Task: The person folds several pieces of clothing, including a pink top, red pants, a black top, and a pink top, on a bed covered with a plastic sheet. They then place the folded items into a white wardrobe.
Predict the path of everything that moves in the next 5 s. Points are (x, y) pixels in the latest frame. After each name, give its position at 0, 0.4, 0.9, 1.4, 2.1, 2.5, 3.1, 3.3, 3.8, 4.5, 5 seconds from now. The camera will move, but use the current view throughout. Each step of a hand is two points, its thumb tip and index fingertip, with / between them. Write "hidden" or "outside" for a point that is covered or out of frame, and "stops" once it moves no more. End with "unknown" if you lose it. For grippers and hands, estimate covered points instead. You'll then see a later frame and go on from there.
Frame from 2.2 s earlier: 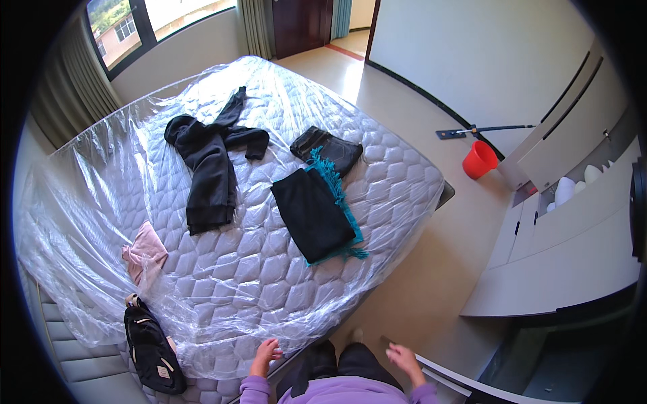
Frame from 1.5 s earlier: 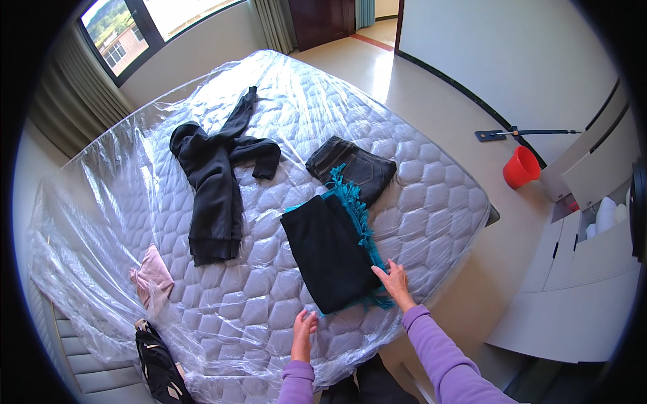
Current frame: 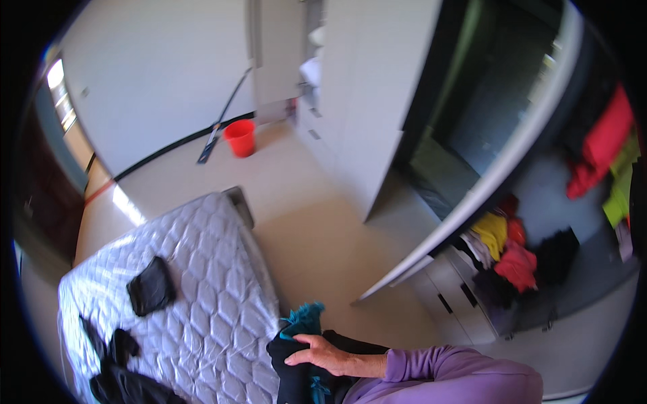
black and teal fringed scarf: (299, 366) (367, 359) (477, 311) (512, 277) (551, 193) (557, 169) (543, 178) (545, 177) (550, 185) (554, 189) (518, 235)
left hand: (287, 370)/(286, 358) (370, 352)/(366, 340) (475, 310)/(468, 305) (483, 292)/(473, 291) (538, 187)/(531, 185) (536, 157)/(533, 150) (533, 168)/(527, 167) (534, 167)/(527, 165) (542, 176)/(535, 175) (551, 181)/(548, 181) (499, 243)/(493, 231)
right hand: (286, 362)/(286, 345) (371, 356)/(362, 343) (470, 311)/(460, 307) (526, 272)/(515, 270) (562, 192)/(558, 190) (572, 165)/(569, 164) (560, 175)/(554, 173) (562, 173)/(556, 172) (566, 183)/(564, 181) (580, 199)/(578, 197) (522, 255)/(523, 259)

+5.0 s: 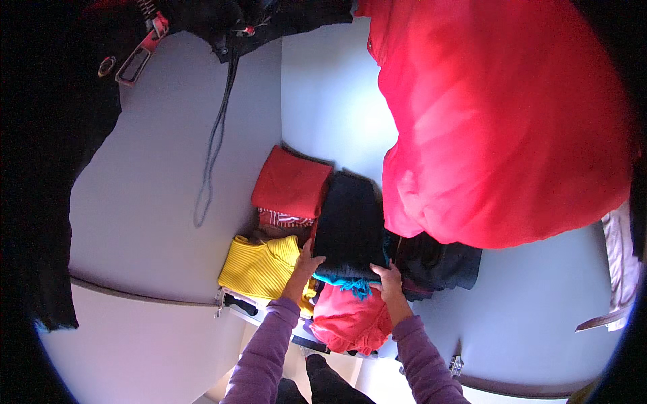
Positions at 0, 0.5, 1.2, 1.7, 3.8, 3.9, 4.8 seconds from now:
left hand: (321, 258)/(307, 238) (289, 352)/(278, 336) outside outside outside outside outside
right hand: (369, 263)/(381, 255) (337, 270)/(344, 257) (279, 395)/(268, 387) outside outside outside unknown

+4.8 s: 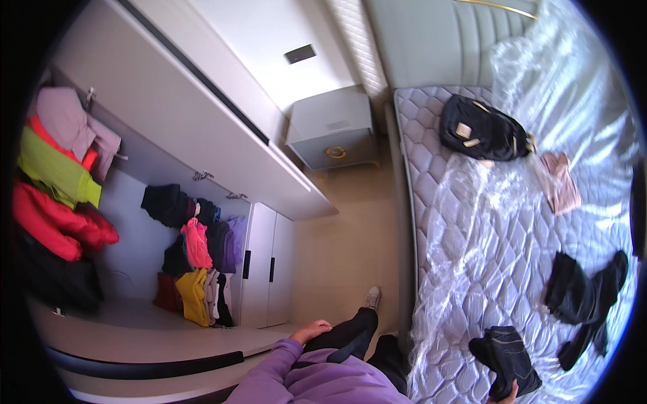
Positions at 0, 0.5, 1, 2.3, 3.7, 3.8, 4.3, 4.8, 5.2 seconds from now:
folded dark jeans: (505, 362) (492, 263) (476, 229) (230, 212) (161, 201) (160, 203) (138, 202) (150, 209) (150, 209)
left hand: (327, 332)/(326, 331) (289, 309)/(292, 313) (314, 275)/(316, 277) (258, 296)/(265, 298) (200, 276)/(206, 276) (196, 274)/(203, 274) (193, 272)/(199, 273) (200, 281)/(206, 283) (207, 249)/(213, 251)
right hand: (512, 376)/(512, 369) (518, 294)/(518, 289) (499, 270)/(499, 262) (244, 210)/(251, 209) (157, 211)/(161, 213) (159, 209)/(162, 211) (141, 206)/(137, 199) (160, 219)/(158, 216) (297, 236)/(301, 231)

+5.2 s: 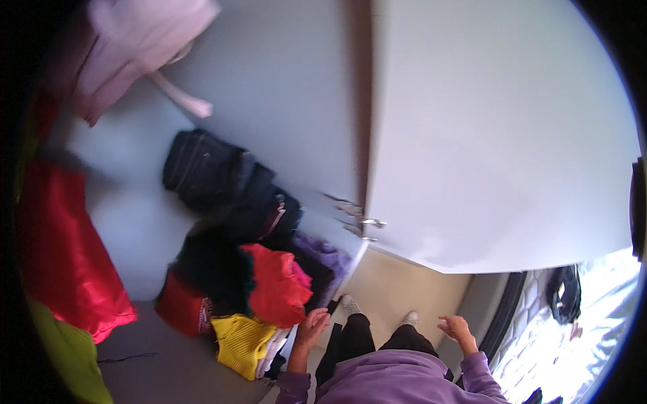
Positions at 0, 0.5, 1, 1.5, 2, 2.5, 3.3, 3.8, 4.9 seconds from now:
pale pink top: (575, 331) (575, 331) (575, 331) (575, 331) (575, 331) (575, 331) (570, 348) (539, 392) outside
left hand: (327, 318)/(326, 312) (459, 335)/(458, 331) (500, 312)/(494, 313) (529, 297)/(525, 295) (531, 354)/(526, 353) (562, 335)/(561, 333) (574, 347)/(576, 341) outside (510, 387)/(516, 385)
right hand: (436, 327)/(437, 319) (469, 365)/(470, 359) (468, 374)/(468, 369) (478, 374)/(476, 373) (496, 385)/(494, 383) (517, 375)/(510, 381) (511, 379)/(505, 386) (516, 379)/(511, 383) outside

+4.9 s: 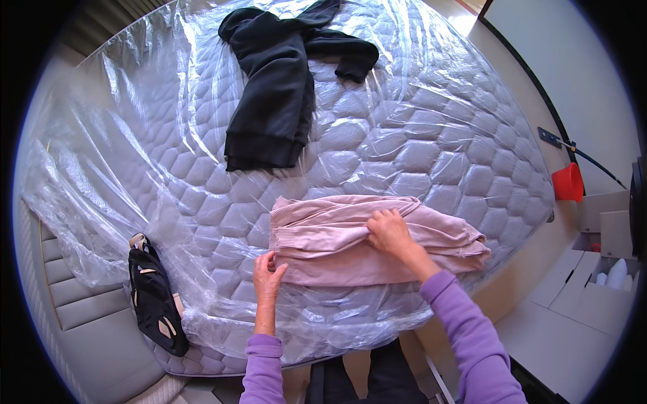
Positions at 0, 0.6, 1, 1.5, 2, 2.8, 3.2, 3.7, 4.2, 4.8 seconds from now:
pale pink top: (369, 242) (378, 238) (380, 237) (403, 243) (391, 243) (379, 243) (377, 243) (370, 238) (364, 243) (358, 248)
left hand: (286, 266)/(275, 254) (279, 270)/(276, 268) (298, 234)/(288, 213) (313, 233)/(311, 227) (326, 232)/(323, 216) (278, 236)/(278, 235) (310, 237)/(305, 232) (312, 297)/(307, 279) (326, 319)/(322, 301) (321, 317)/(318, 308)
right hand: (371, 231)/(374, 226) (461, 242)/(467, 234) (466, 244)/(468, 241) (495, 258)/(494, 264) (486, 266)/(485, 269) (380, 220)/(383, 218) (363, 226)/(367, 221) (385, 259)/(376, 251) (347, 295)/(337, 287) (353, 304)/(344, 291)

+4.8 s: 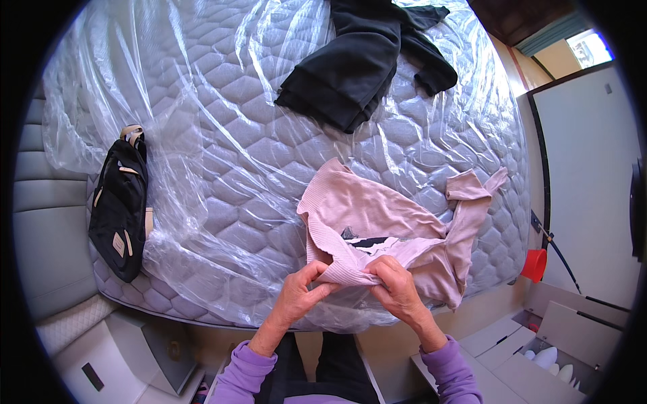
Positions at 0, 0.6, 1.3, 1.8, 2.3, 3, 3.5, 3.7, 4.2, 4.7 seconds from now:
pale pink top: (389, 234) (387, 240) (397, 239) (413, 260) (603, 316) hidden hidden hidden hidden hidden
left hand: (335, 287)/(334, 278) (339, 284)/(342, 282) (322, 272)/(335, 257) (326, 241)/(331, 232) (485, 256)/(487, 193) unknown
right hand: (369, 284)/(368, 268) (360, 293)/(361, 273) (384, 303)/(373, 292) (471, 330)/(473, 322) unknown

